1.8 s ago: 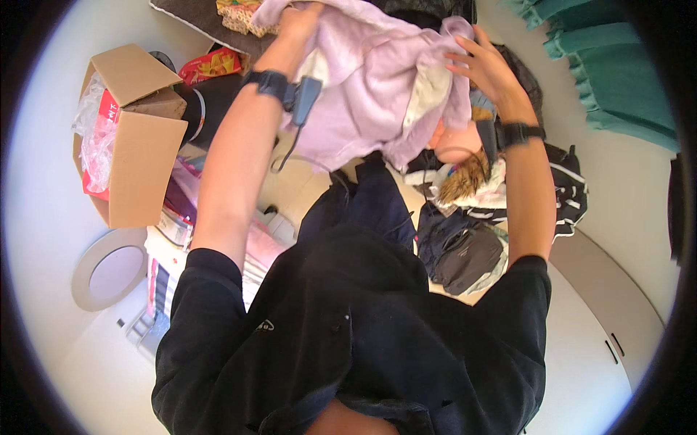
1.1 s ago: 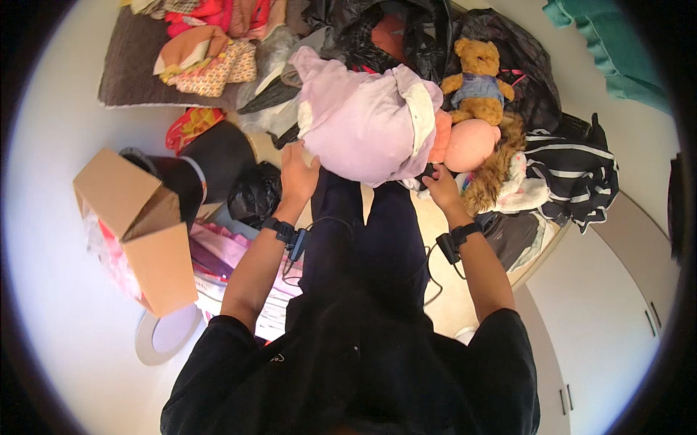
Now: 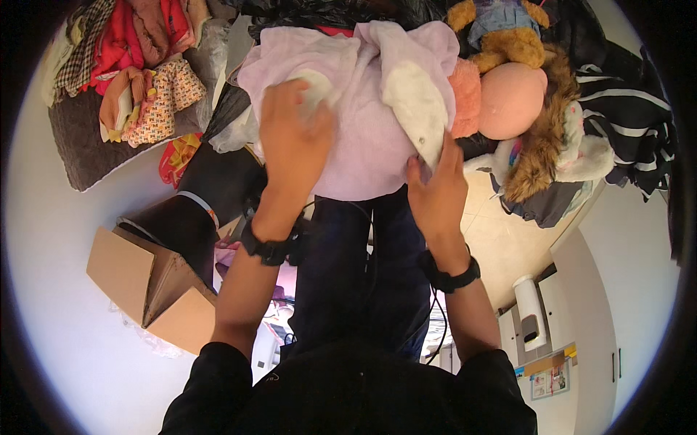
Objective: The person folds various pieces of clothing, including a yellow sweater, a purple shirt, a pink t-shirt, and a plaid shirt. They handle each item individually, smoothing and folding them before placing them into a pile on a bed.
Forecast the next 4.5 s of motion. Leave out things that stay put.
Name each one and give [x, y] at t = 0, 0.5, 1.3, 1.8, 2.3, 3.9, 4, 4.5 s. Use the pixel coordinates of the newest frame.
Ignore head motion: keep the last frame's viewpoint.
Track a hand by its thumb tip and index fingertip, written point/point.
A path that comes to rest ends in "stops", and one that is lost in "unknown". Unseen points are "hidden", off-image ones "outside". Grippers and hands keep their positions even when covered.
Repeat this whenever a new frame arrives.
lilac fleece top with white belly: [359, 109] [342, 115] [349, 110] [345, 121] [345, 111] [357, 96] [369, 95] [368, 75]
left hand: [320, 110]/[308, 89] [272, 164]/[257, 143] [298, 183]/[275, 161] [259, 216]/[247, 213] [346, 202]/[328, 188] [352, 83]/[332, 71] [354, 81]/[335, 68] [364, 77]/[344, 46]
right hand: [418, 161]/[445, 127] [397, 84]/[410, 78] [410, 178]/[424, 164] [426, 210]/[437, 202] [369, 209]/[383, 194] [448, 47]/[444, 50] [451, 48]/[449, 52] [565, 49]/[591, 53]

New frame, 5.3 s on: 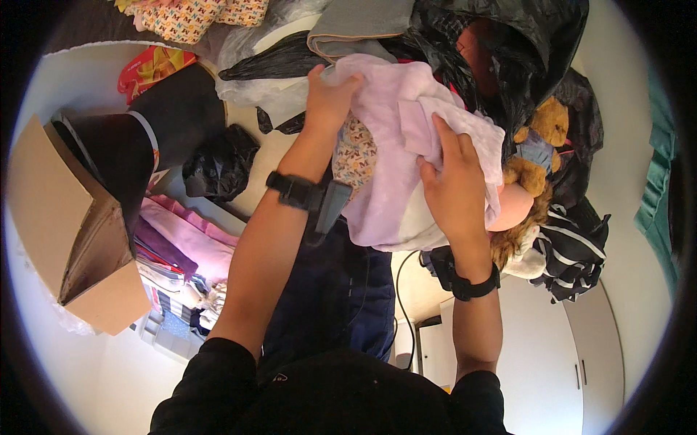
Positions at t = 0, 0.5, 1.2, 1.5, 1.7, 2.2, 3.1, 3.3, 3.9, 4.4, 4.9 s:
lilac fleece top with white belly: [408, 152] [404, 148] [406, 139] [450, 146] [454, 162] [435, 168] [499, 253] [479, 354] [534, 418] [534, 190] [474, 202]
left hand: [358, 79]/[325, 69] [352, 84]/[329, 80] [303, 88]/[266, 54] [487, 161]/[537, 128] [459, 172]/[488, 150] [443, 166]/[469, 161] [418, 245]/[427, 184] [392, 367]/[401, 321] outside [541, 59]/outside [421, 150]/[437, 128]
right hand: [427, 163]/[437, 120] [429, 162]/[439, 120] [423, 151]/[435, 125] [421, 180]/[427, 156] [439, 217]/[439, 203] [473, 124]/[491, 107] [540, 278]/[579, 227] [505, 367]/[555, 337] unknown

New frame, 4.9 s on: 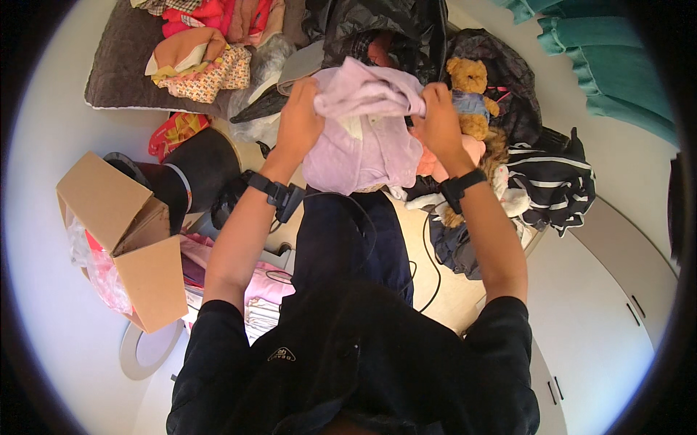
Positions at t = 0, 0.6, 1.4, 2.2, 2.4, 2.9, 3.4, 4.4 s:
lilac fleece top with white belly: [365, 122] [359, 135] [357, 134] [351, 122] [344, 113] [368, 123] [366, 160] [359, 160]
left hand: [320, 106]/[317, 91] [331, 122]/[316, 117] [324, 98]/[300, 84] [319, 98]/[316, 82] [304, 100]/[302, 82] [325, 136]/[333, 114] [327, 202]/[339, 186] [317, 170]/[297, 163]
right hand: [417, 113]/[421, 93] [398, 131]/[407, 136] [384, 108]/[393, 100] [382, 99]/[362, 86] [382, 80]/[369, 62] [420, 113]/[412, 97] [402, 199]/[407, 169] [408, 145]/[407, 138]

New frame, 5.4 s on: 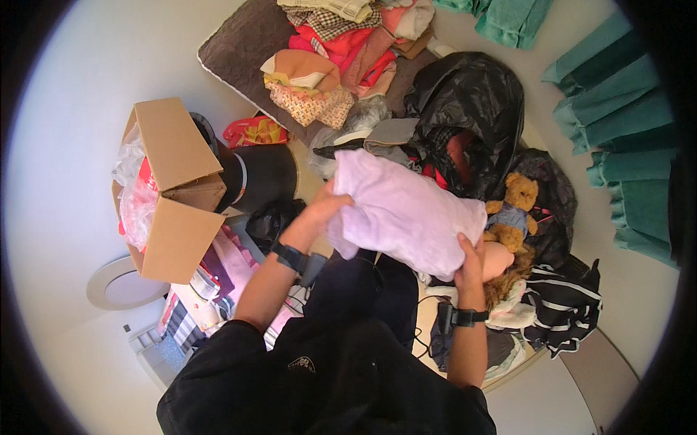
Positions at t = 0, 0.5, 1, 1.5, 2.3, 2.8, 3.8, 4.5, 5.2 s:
lilac fleece top with white belly: [403, 212] [310, 98] [302, 68] stops
salmon pink long-sleeved shirt: [461, 154] [461, 154] [461, 154] [461, 154] [461, 154] [461, 154] [464, 148] [458, 149] [554, 296]
left hand: [354, 202]/[358, 182] [276, 78]/[281, 74] [288, 60]/[277, 53] [299, 64]/[286, 59] [311, 84]/[311, 70] [371, 195]/[375, 193] [323, 205]/[325, 206] [320, 204]/[323, 203] [414, 234]/[443, 188]
right hand: [459, 235]/[470, 222] [355, 122]/[367, 113] [318, 87]/[332, 83] [327, 73]/[354, 69] [364, 152]/[377, 138] [418, 220]/[426, 211] [456, 150]/[458, 148] [461, 154]/[466, 155] [587, 366]/[579, 365]

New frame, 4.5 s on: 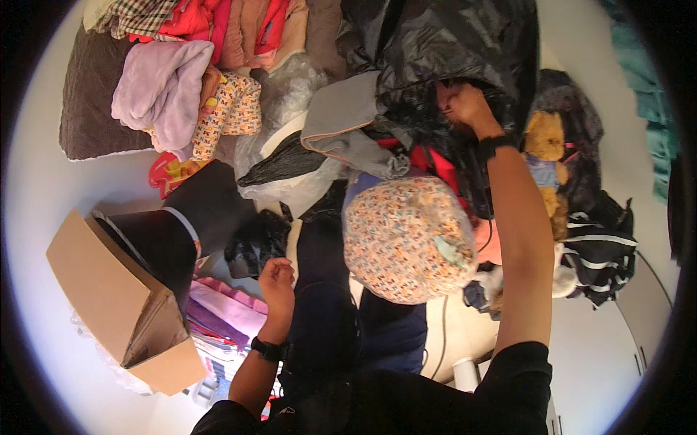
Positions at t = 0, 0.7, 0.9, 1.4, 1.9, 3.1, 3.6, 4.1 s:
salmon pink long-sleeved shirt: [446, 98] hidden hidden outside [519, 420] [410, 374] [377, 378] [365, 402]
left hand: [286, 264]/[289, 264] [441, 394]/[491, 330] outside/[557, 432] outside [511, 422]/[528, 397] [399, 403]/[392, 376] [339, 375]/[350, 344] [348, 424]/[276, 360]

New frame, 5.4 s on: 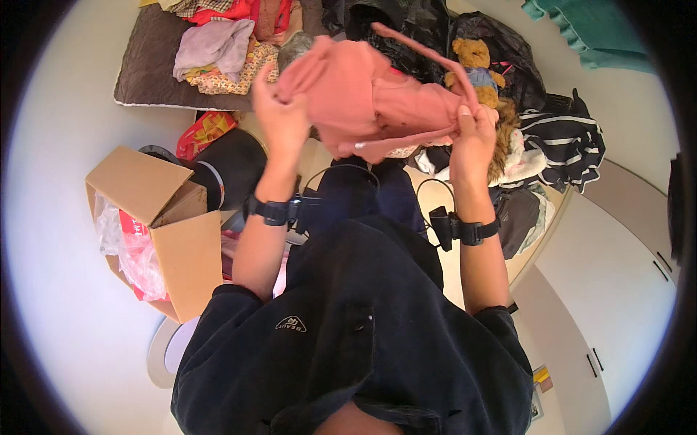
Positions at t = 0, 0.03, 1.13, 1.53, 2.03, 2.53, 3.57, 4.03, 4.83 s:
salmon pink long-sleeved shirt: [365, 98] [367, 97] [392, 130] [398, 112] [402, 118] [406, 121] [390, 115] [397, 102] [407, 106]
left hand: [311, 95]/[291, 62] [303, 94]/[279, 64] [308, 103]/[307, 80] [383, 98]/[383, 79] [392, 119]/[397, 99] [403, 126]/[410, 106] [350, 68]/[339, 59] [362, 50]/[357, 41] [430, 129]/[436, 119]
right hand: [455, 109]/[451, 102] [463, 111]/[460, 103] [470, 158]/[474, 140] [463, 139]/[463, 135] [469, 149]/[466, 144] [475, 166]/[471, 160] [412, 102]/[410, 95] [412, 102]/[410, 96] [459, 112]/[460, 113]

